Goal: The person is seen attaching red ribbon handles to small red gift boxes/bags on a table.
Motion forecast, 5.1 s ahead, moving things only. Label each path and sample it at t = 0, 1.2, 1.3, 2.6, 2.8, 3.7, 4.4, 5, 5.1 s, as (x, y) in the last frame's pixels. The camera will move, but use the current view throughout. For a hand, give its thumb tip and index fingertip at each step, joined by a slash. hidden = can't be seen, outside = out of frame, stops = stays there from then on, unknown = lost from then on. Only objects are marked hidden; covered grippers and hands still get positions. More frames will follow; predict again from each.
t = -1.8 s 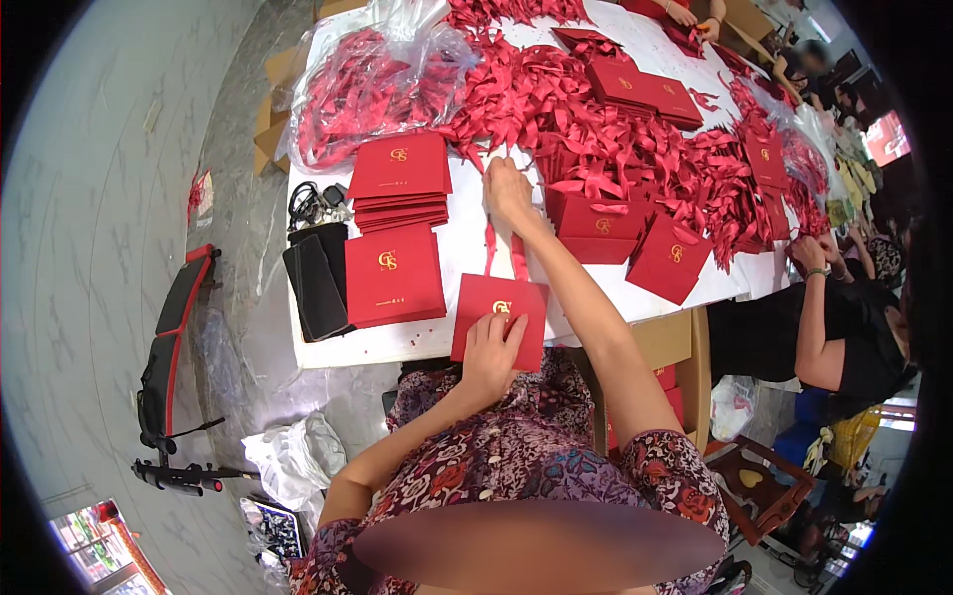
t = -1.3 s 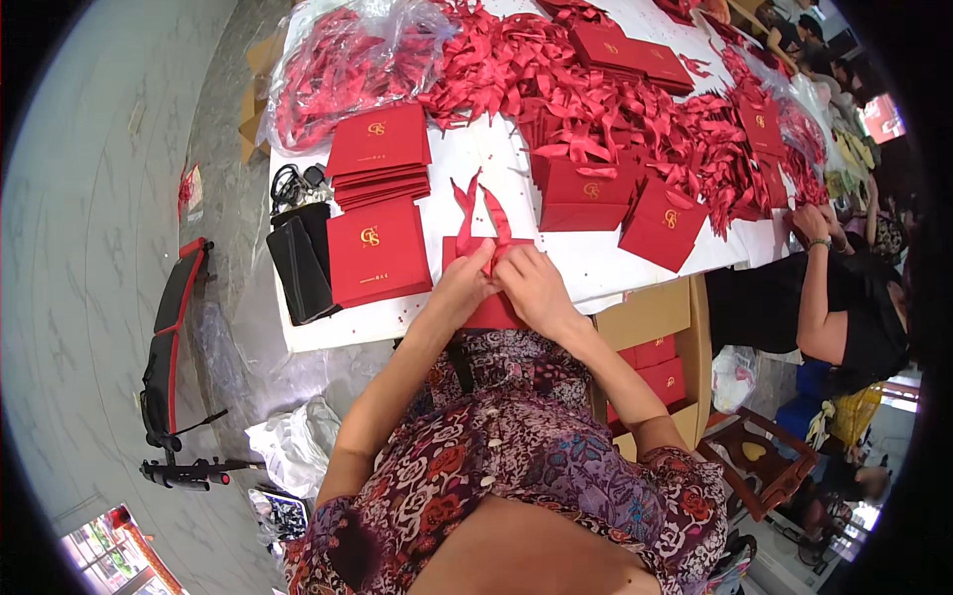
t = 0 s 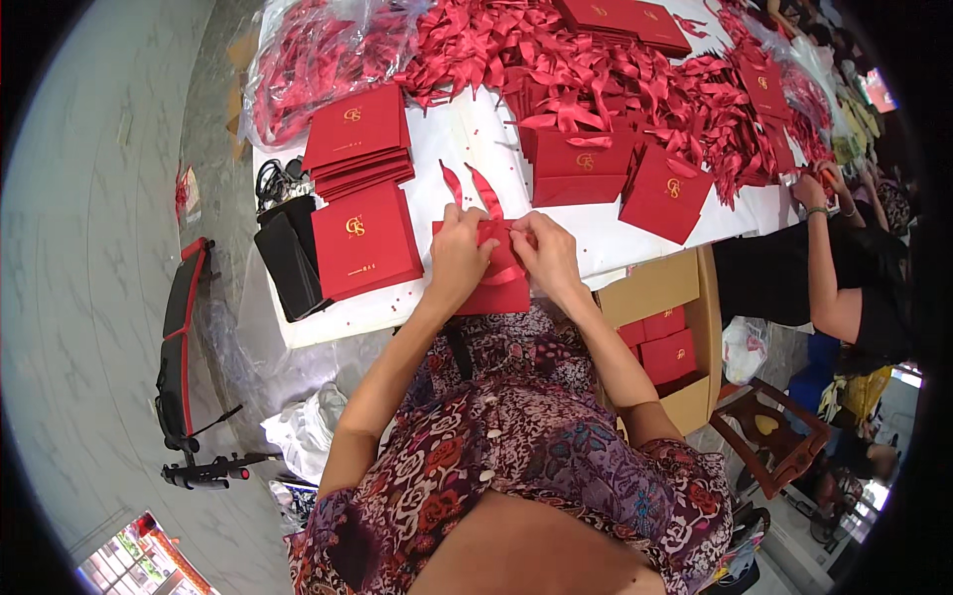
red gift bag with gold logo: (481, 268) (475, 264) (476, 263) (498, 258) (498, 256) (499, 263) (511, 266) (505, 278) (506, 278)
red satin ribbon: (503, 272) (513, 275) (514, 278) (497, 244) (514, 255) (502, 231) (500, 239) (518, 292) (519, 292)
left hand: (496, 241)/(485, 218) (499, 242)/(504, 227) (501, 243)/(507, 228) (496, 237)/(494, 222) (494, 246)/(490, 223) (476, 231)/(479, 222) (488, 234)/(483, 225) (496, 254)/(493, 247) (497, 253)/(494, 247)
right hand: (516, 232)/(523, 230) (520, 221)/(530, 227) (522, 221)/(533, 230) (498, 222)/(499, 225) (532, 210)/(530, 208) (495, 232)/(506, 230) (496, 236)/(499, 233) (501, 240)/(499, 244) (499, 240)/(497, 243)

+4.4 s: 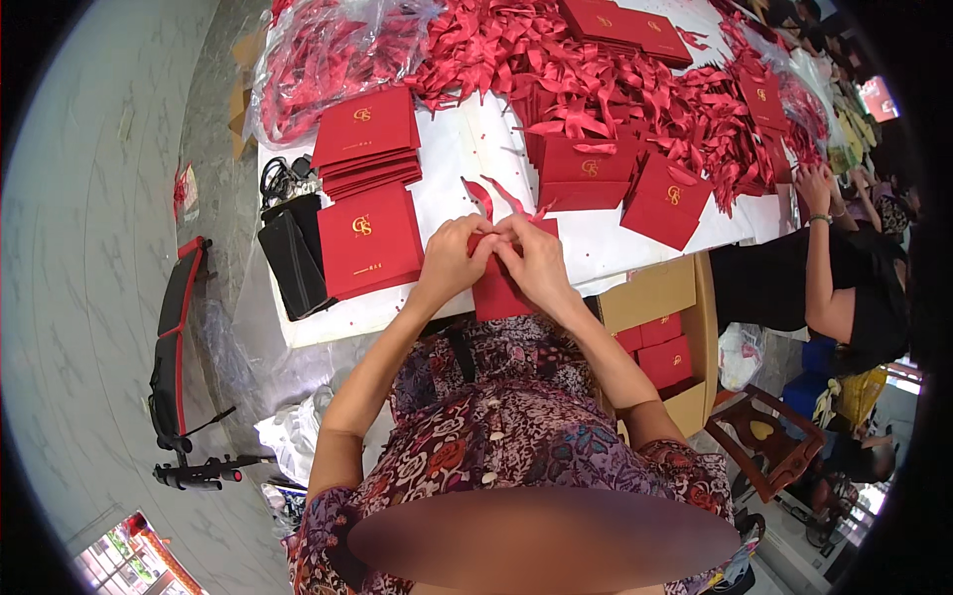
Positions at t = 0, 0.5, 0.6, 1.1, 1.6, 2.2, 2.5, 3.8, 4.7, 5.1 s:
red gift bag with gold logo: (514, 269) (508, 282) (509, 282) (508, 287) (505, 288) (506, 282) (511, 249) (576, 185) (593, 186) (593, 186)
red satin ribbon: (503, 242) (521, 295) (522, 295) (510, 286) (504, 288) (514, 290) (518, 262) (580, 154) (599, 164) (599, 164)
left hand: (491, 238)/(486, 229) (499, 258)/(496, 250) (500, 257)/(497, 250) (492, 238)/(484, 230) (498, 225)/(491, 221) (509, 233)/(511, 220) (494, 226)/(483, 196) (554, 206)/(514, 153) (427, 256)/(394, 210) (422, 284)/(394, 237)
right hand: (499, 240)/(502, 236) (504, 244)/(501, 248) (502, 243)/(499, 247) (551, 201)/(555, 203) (526, 221)/(530, 222) (515, 222)/(512, 223) (550, 199)/(546, 204) (590, 205)/(626, 185) (518, 234)/(518, 207) (462, 104)/(463, 70)

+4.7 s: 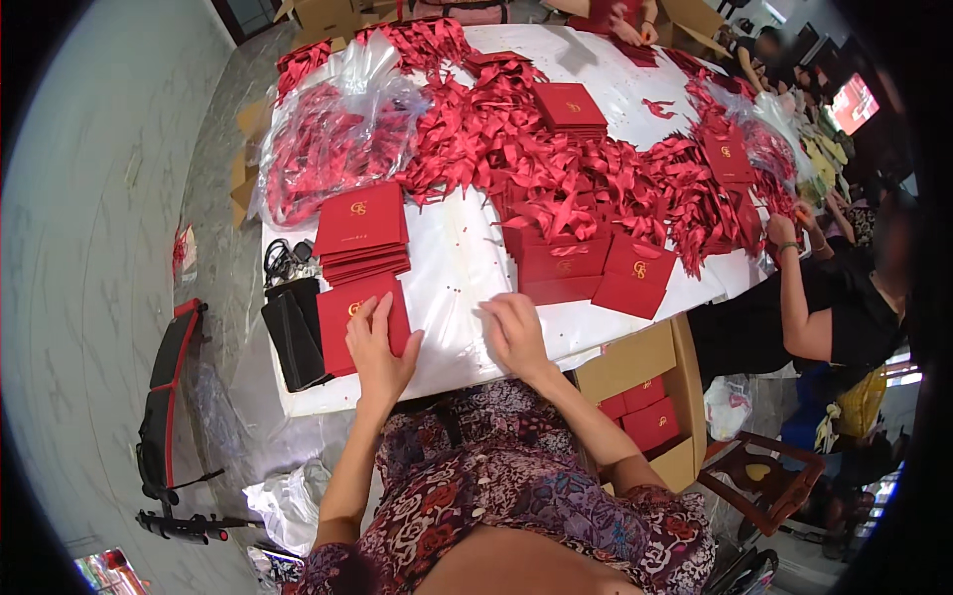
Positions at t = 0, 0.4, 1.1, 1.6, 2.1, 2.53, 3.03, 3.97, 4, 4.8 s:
red gift bag with gold logo: (363, 321) (363, 321) (368, 324) (456, 326) (468, 329) (471, 335) (470, 344) (469, 352) (471, 352) (472, 341)
red satin ribbon: hidden hidden (452, 222) (484, 263) (507, 296) (509, 324) (532, 365) (515, 359) (515, 360) (495, 321)
left hand: (417, 336)/(389, 294) (413, 361)/(387, 318) (406, 364)/(401, 325) (485, 367)/(488, 330) (480, 325)/(470, 289) (482, 327)/(475, 289) (479, 324)/(484, 307) (500, 341)/(497, 333) (500, 341)/(498, 334) (478, 312)/(467, 305)
right hand: (499, 316)/(498, 292) (449, 196)/(450, 163) (462, 255)/(460, 238) (515, 319)/(505, 305) (554, 321)/(555, 311) (513, 322)/(511, 313) (495, 316)/(500, 316) (507, 330)/(509, 338) (506, 329)/(506, 338) (507, 356)/(523, 347)

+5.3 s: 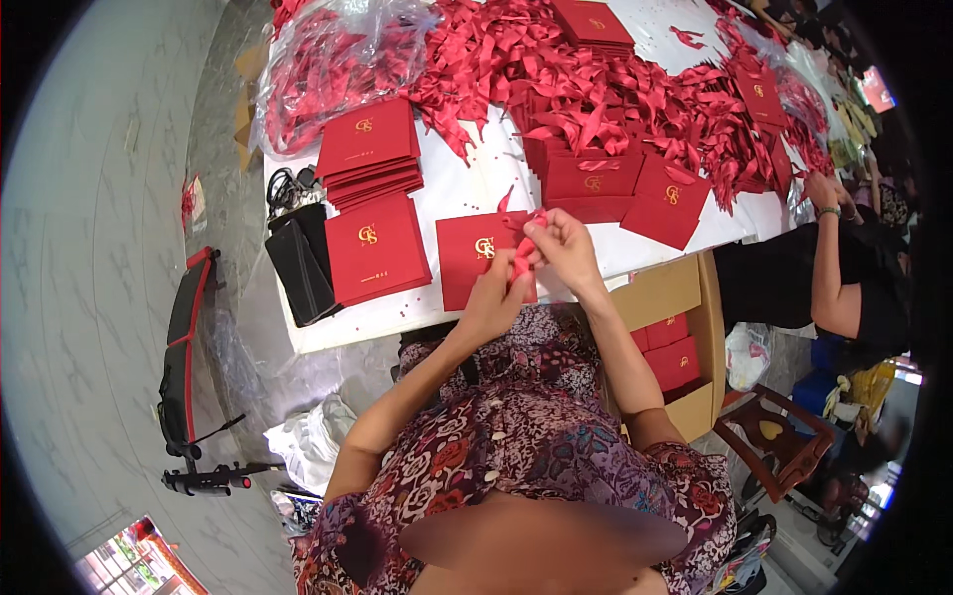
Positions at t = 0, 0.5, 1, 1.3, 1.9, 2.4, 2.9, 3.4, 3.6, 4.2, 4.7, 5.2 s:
red gift bag with gold logo: (485, 260) (485, 260) (506, 266) (509, 268) (511, 270) (518, 264) (511, 277) (502, 295) (502, 300) (506, 306) (508, 301) (483, 279)
red satin ribbon: (526, 250) (509, 262) (539, 234) (541, 235) (542, 241) (539, 235) (502, 260) (524, 302) (517, 294) (514, 295) (514, 288) (507, 267)
left hand: (520, 270)/(517, 258) (484, 264)/(492, 259) (504, 298)/(499, 260) (487, 260)/(469, 221) (475, 259)/(477, 242) (474, 251)/(474, 239) (486, 250)/(477, 241) (494, 267)/(490, 262) (494, 271)/(485, 269) (491, 239)/(477, 233) (500, 239)/(495, 237) (457, 288)/(449, 245)
right hand: (530, 227)/(533, 234) (504, 268)/(508, 246) (515, 253)/(516, 247) (507, 247)/(511, 243) (492, 247)/(500, 246) (489, 249)/(499, 247) (499, 239)/(502, 231) (495, 252)/(496, 256) (492, 221)/(496, 223) (508, 240)/(520, 236) (507, 231)/(508, 233) (523, 211)/(518, 215)

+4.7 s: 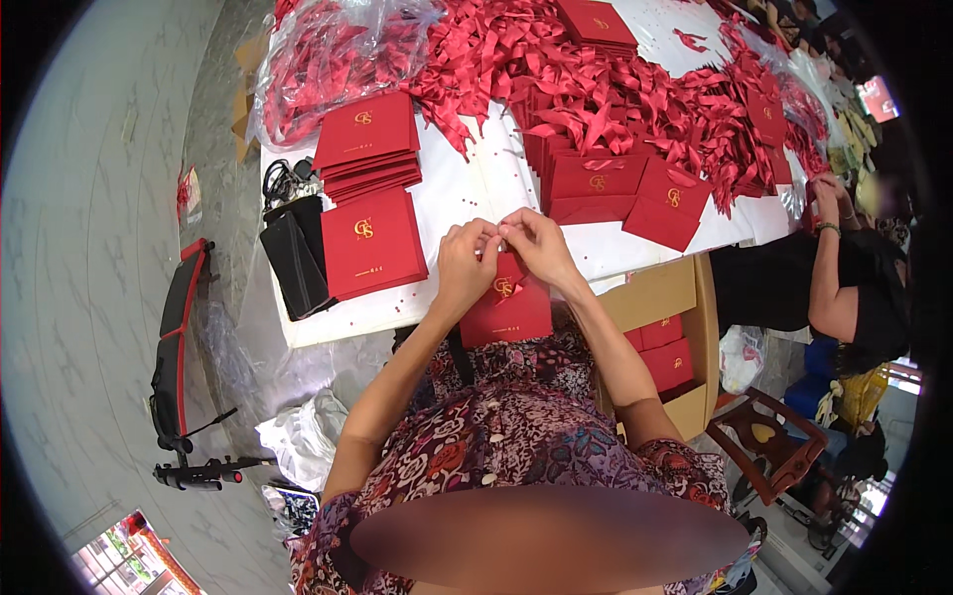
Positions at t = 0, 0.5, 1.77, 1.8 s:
red gift bag with gold logo: (503, 299) (479, 276) stops
red satin ribbon: (509, 286) (503, 265) (468, 202) (467, 203)
left hand: (496, 236)/(492, 234) (453, 285)/(445, 241) (497, 294)/(498, 254) (494, 283)/(493, 245)
right hand: (504, 228)/(504, 229) (520, 208)/(515, 212) (497, 196)/(506, 193) (498, 209)/(507, 206)

